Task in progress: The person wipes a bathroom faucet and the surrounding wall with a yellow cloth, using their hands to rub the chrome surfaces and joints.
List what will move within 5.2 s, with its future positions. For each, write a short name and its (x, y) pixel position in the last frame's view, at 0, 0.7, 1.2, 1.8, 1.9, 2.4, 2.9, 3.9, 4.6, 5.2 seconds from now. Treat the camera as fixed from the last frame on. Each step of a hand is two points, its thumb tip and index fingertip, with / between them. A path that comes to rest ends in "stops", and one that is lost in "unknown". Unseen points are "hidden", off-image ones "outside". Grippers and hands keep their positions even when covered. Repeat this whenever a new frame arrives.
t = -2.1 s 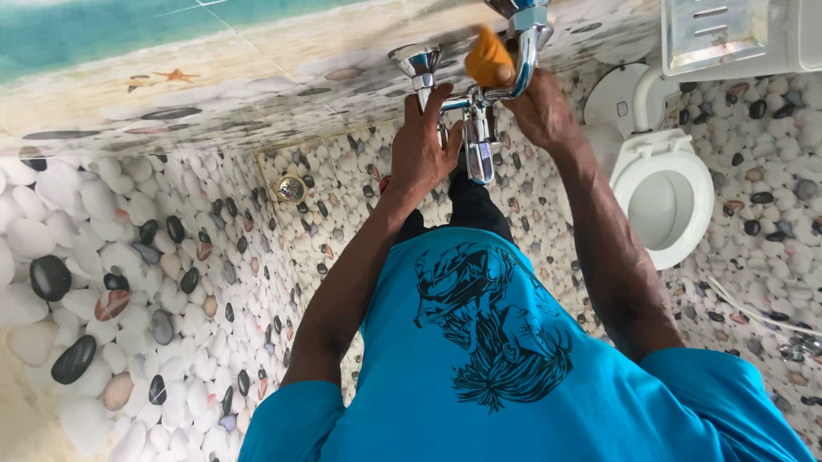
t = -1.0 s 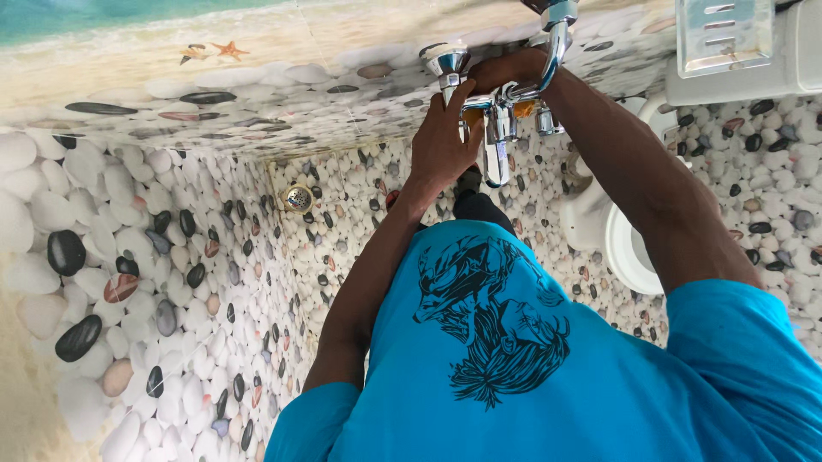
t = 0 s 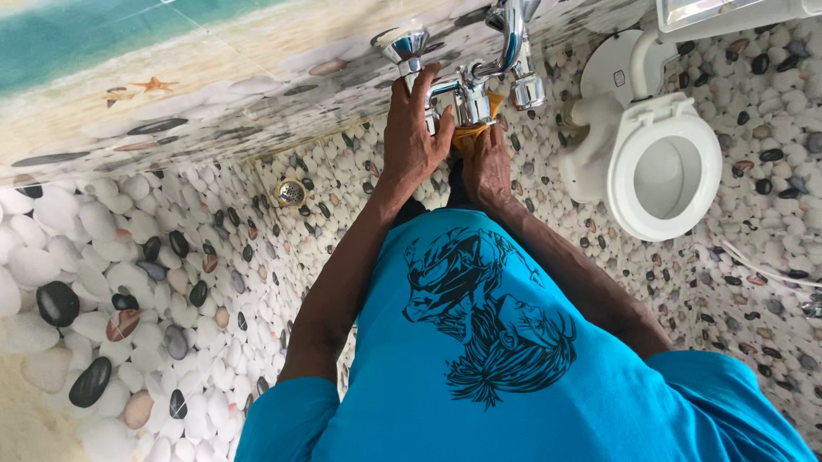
yellow cloth: (475, 131) (453, 66) (481, 137) (464, 131) (462, 129) (467, 149) (474, 158) (556, 134) (508, 63) (523, 63)
left hand: (450, 108)/(434, 62) (446, 110)/(430, 67) (448, 110)/(437, 67) (447, 112)/(436, 70) (447, 110)/(435, 69) (443, 107)/(429, 66) (443, 107)/(433, 65) (442, 105)/(437, 66) (442, 102)/(434, 64) (441, 93)/(432, 53)
right hand: (468, 139)/(477, 118) (476, 77)/(450, 78) (491, 106)/(469, 112) (460, 118)/(456, 112) (454, 106)/(453, 102) (448, 137)/(456, 128) (485, 117)/(453, 136) (591, 91)/(552, 99) (516, 13)/(499, 51) (542, 48)/(540, 10)

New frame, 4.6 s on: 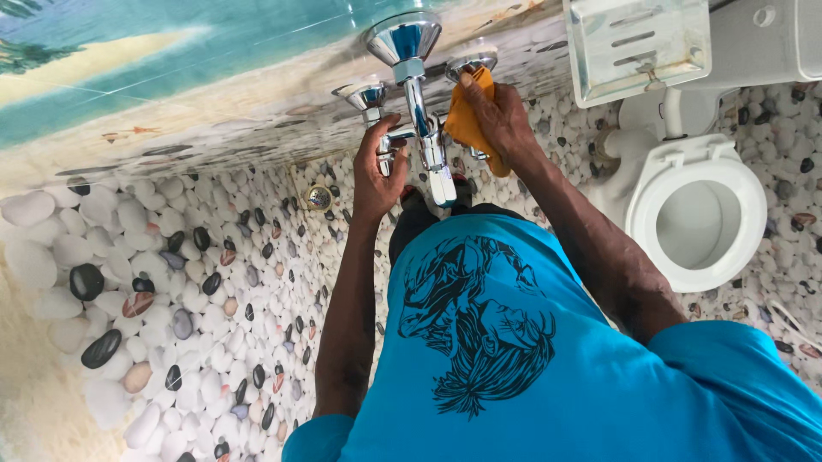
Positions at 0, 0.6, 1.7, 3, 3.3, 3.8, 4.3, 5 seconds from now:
yellow cloth: (467, 121) (487, 120) (496, 178) (470, 121) (469, 123) (488, 93) (465, 139) (525, 158)
right hand: (467, 80)/(465, 107) (504, 107)/(505, 72) (498, 142)/(494, 151) (447, 182)/(423, 162) (456, 189)/(431, 166) (471, 137)/(460, 112) (499, 90)/(468, 95) (537, 127)/(534, 138)

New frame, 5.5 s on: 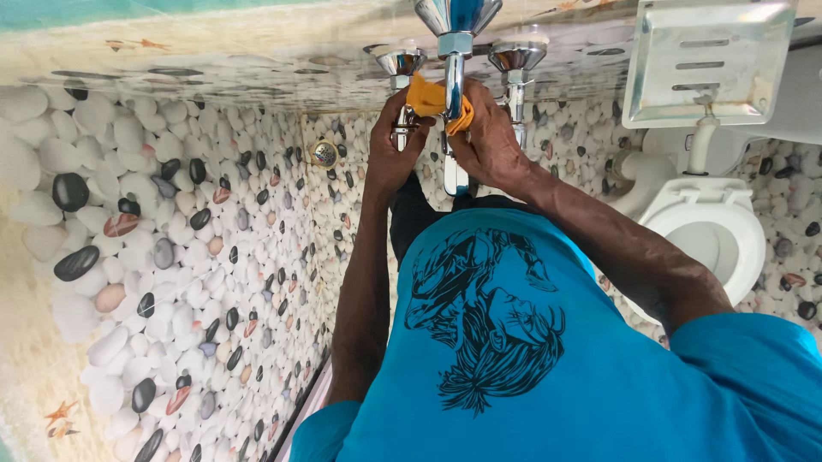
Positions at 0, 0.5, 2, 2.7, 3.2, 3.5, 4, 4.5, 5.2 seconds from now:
yellow cloth: (434, 100) (438, 89) (431, 75) (491, 97) (440, 190) (410, 207) (380, 171) (402, 104) (437, 125)
left hand: (427, 130)/(415, 88) (425, 128)/(414, 87) (430, 133)/(413, 98) (427, 133)/(417, 91) (422, 139)/(407, 102) (412, 203)/(414, 158) (375, 168)/(380, 143) (410, 131)/(392, 96) (428, 149)/(412, 95)
right hand: (459, 128)/(449, 86) (459, 147)/(461, 95) (431, 124)/(418, 91) (485, 128)/(485, 88) (467, 212)/(445, 181) (428, 201)/(421, 173) (453, 164)/(452, 150) (511, 113)/(514, 85) (508, 104)/(511, 77)

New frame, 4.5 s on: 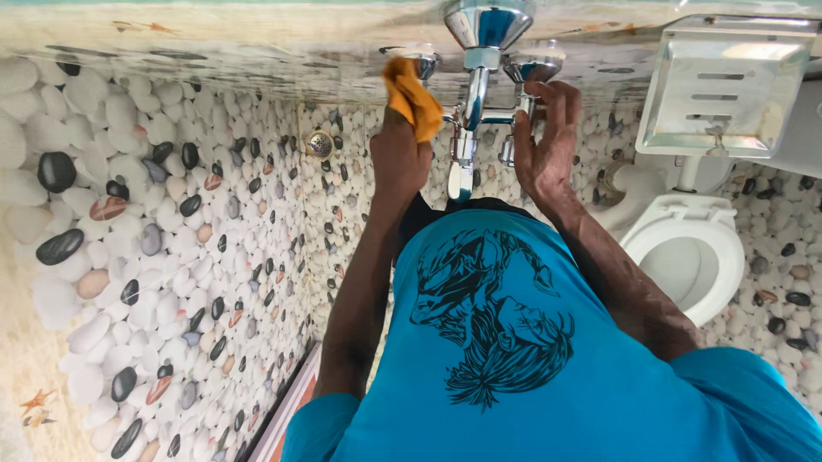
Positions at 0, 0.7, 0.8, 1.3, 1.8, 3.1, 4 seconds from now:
yellow cloth: (414, 98) (448, 122) (440, 125) (434, 114) (454, 102) (500, 105) (449, 138)
left hand: (419, 126)/(403, 89) (436, 146)/(425, 89) (435, 145)/(436, 93) (453, 137)/(451, 83) (467, 137)/(472, 119) (497, 138)/(482, 82) (437, 147)/(436, 116)
right hand: (524, 116)/(531, 88) (522, 107)/(527, 81) (518, 108)/(522, 79) (519, 112)/(521, 79) (532, 108)/(521, 86) (521, 112)/(515, 93) (531, 102)/(522, 83)

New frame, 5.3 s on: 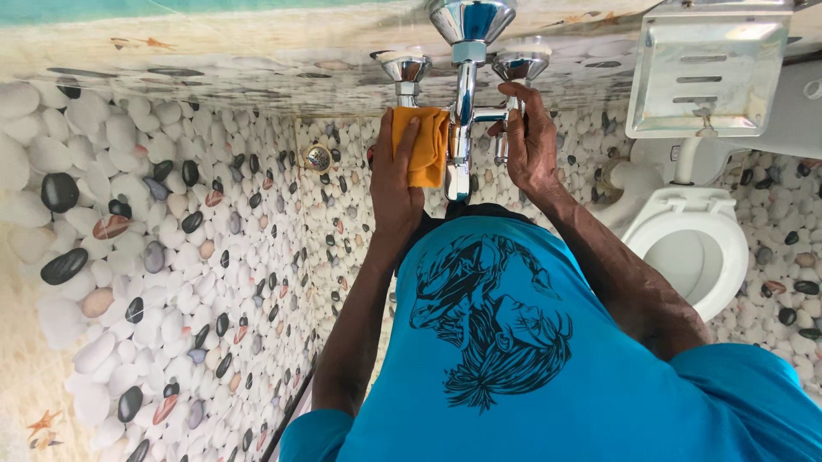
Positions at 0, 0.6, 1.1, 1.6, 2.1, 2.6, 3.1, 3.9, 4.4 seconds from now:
yellow cloth: (423, 145) (390, 156) (418, 106) (433, 147) (430, 117) (462, 156) (440, 148) (428, 166) (439, 139)
left hand: (411, 169)/(413, 119) (398, 165)/(399, 151) (401, 131)/(391, 90) (437, 160)/(418, 124) (442, 142)/(436, 95) (448, 188)/(448, 132) (447, 164)/(455, 158) (424, 170)/(430, 162) (446, 161)/(453, 171)

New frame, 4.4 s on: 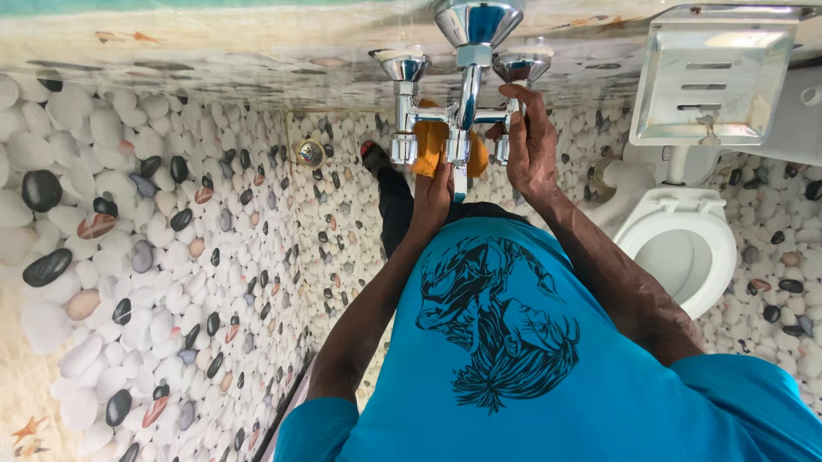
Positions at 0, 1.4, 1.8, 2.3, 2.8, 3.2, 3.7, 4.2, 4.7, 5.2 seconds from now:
yellow cloth: (437, 141) (422, 161) (424, 151) (426, 156) (432, 121) (412, 156) (418, 129) (489, 161) (505, 132) (455, 100)
left hand: (444, 163)/(451, 173) (435, 177)/(441, 179) (436, 162)/(447, 164) (432, 163)/(445, 170) (452, 149)/(449, 140) (418, 177)/(416, 157) (421, 164)/(426, 115) (481, 181)/(487, 163) (486, 157)/(484, 138) (444, 143)/(437, 125)
right hand: (518, 112)/(504, 90) (517, 111)/(517, 79) (516, 112)/(525, 73) (519, 112)/(514, 83) (520, 114)/(513, 85) (519, 115)/(513, 85) (520, 116)/(514, 88) (507, 119)/(513, 91) (508, 146)/(501, 131) (478, 119)/(465, 89)

